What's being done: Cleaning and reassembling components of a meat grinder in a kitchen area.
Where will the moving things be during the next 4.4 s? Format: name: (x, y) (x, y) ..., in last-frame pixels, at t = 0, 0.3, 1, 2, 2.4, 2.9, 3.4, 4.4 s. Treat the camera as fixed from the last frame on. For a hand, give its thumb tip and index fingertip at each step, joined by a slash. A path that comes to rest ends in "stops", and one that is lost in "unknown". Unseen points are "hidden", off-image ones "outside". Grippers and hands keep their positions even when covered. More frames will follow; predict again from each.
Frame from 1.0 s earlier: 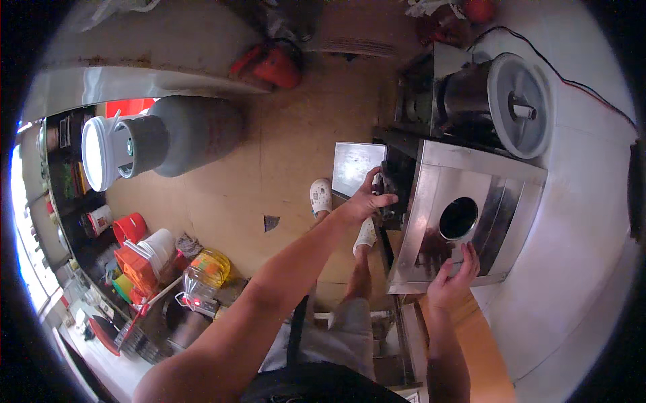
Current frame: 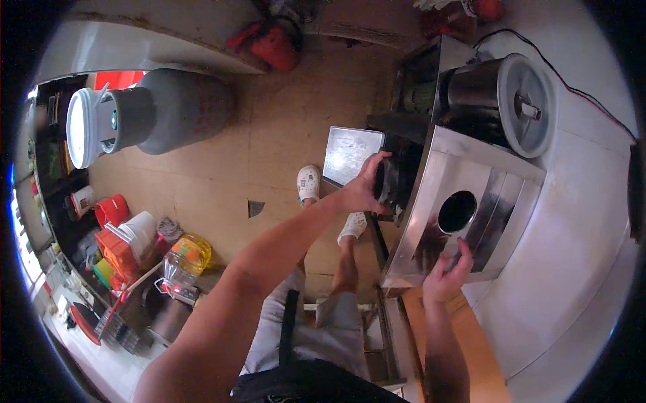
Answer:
dark metal grinder locking ring: (385, 183) (381, 184) (388, 188) (379, 180) (383, 179) (379, 177) (371, 174) (389, 184)
left hand: (389, 212)/(388, 151) (391, 177)/(380, 150) (379, 217)/(391, 155) (363, 185)/(371, 182) (369, 205)/(377, 199) (356, 190)/(361, 180) (344, 182)/(353, 176) (361, 187)/(372, 194)
right hand: (449, 254)/(462, 240) (449, 254)/(459, 241) (447, 255)/(450, 246) (442, 257)/(447, 247) (447, 256)/(448, 248) (444, 255)/(445, 247) (440, 252)/(440, 244) (451, 258)/(451, 250)

